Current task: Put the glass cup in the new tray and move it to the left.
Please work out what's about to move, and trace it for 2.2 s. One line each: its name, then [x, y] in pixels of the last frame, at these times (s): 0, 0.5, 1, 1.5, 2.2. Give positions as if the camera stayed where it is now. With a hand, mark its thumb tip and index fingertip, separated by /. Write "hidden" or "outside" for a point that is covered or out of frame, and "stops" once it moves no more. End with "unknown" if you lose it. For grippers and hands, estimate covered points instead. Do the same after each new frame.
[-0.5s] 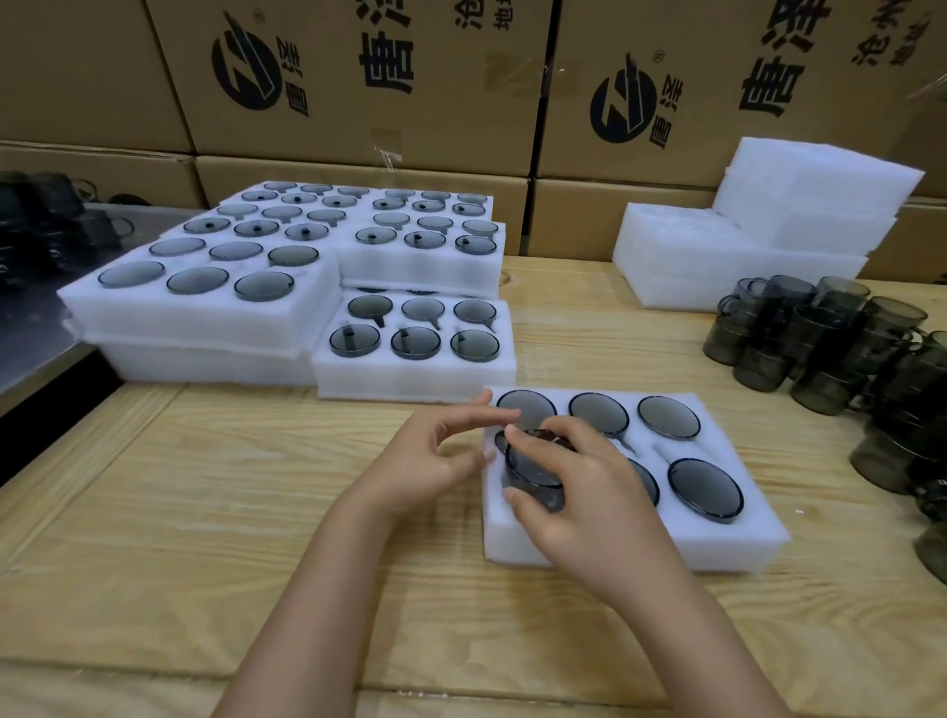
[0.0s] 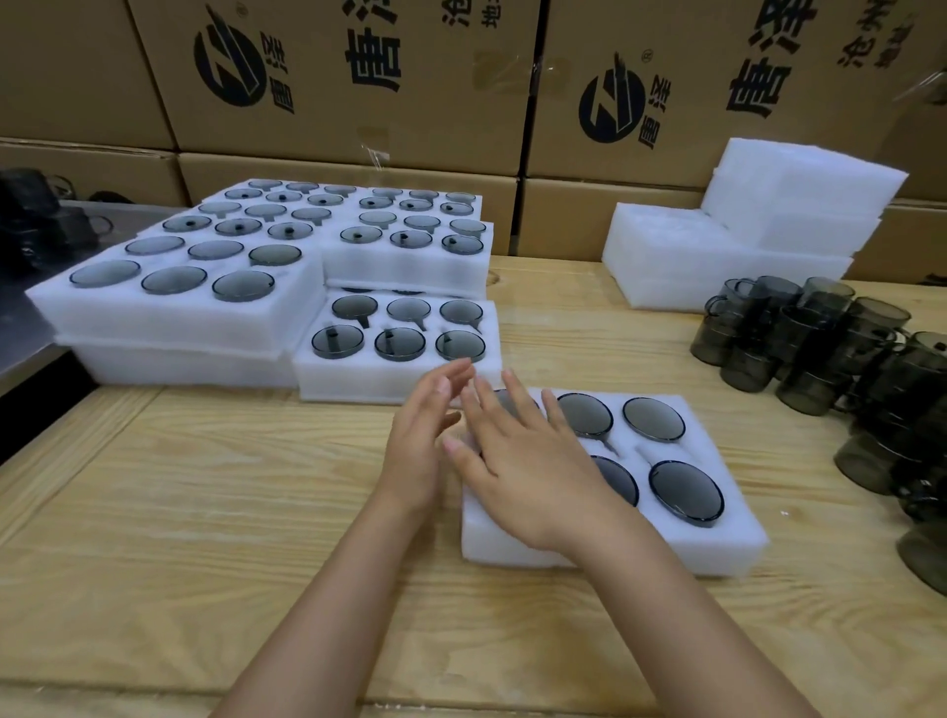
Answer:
white foam tray with six cup slots: [607, 477] [601, 474] [606, 470] [603, 450] [407, 307]
smoky glass cup: [515, 476] [512, 480] [515, 478] [504, 462] [334, 297]
left hand: [453, 382]/[475, 364] [526, 389]/[528, 356] [521, 456]/[487, 401] [527, 561]/[473, 444] [337, 348]/[289, 306]
right hand: [447, 437]/[460, 379] [551, 407]/[558, 359] [675, 448]/[682, 373] [675, 583]/[688, 412] [446, 345]/[517, 274]

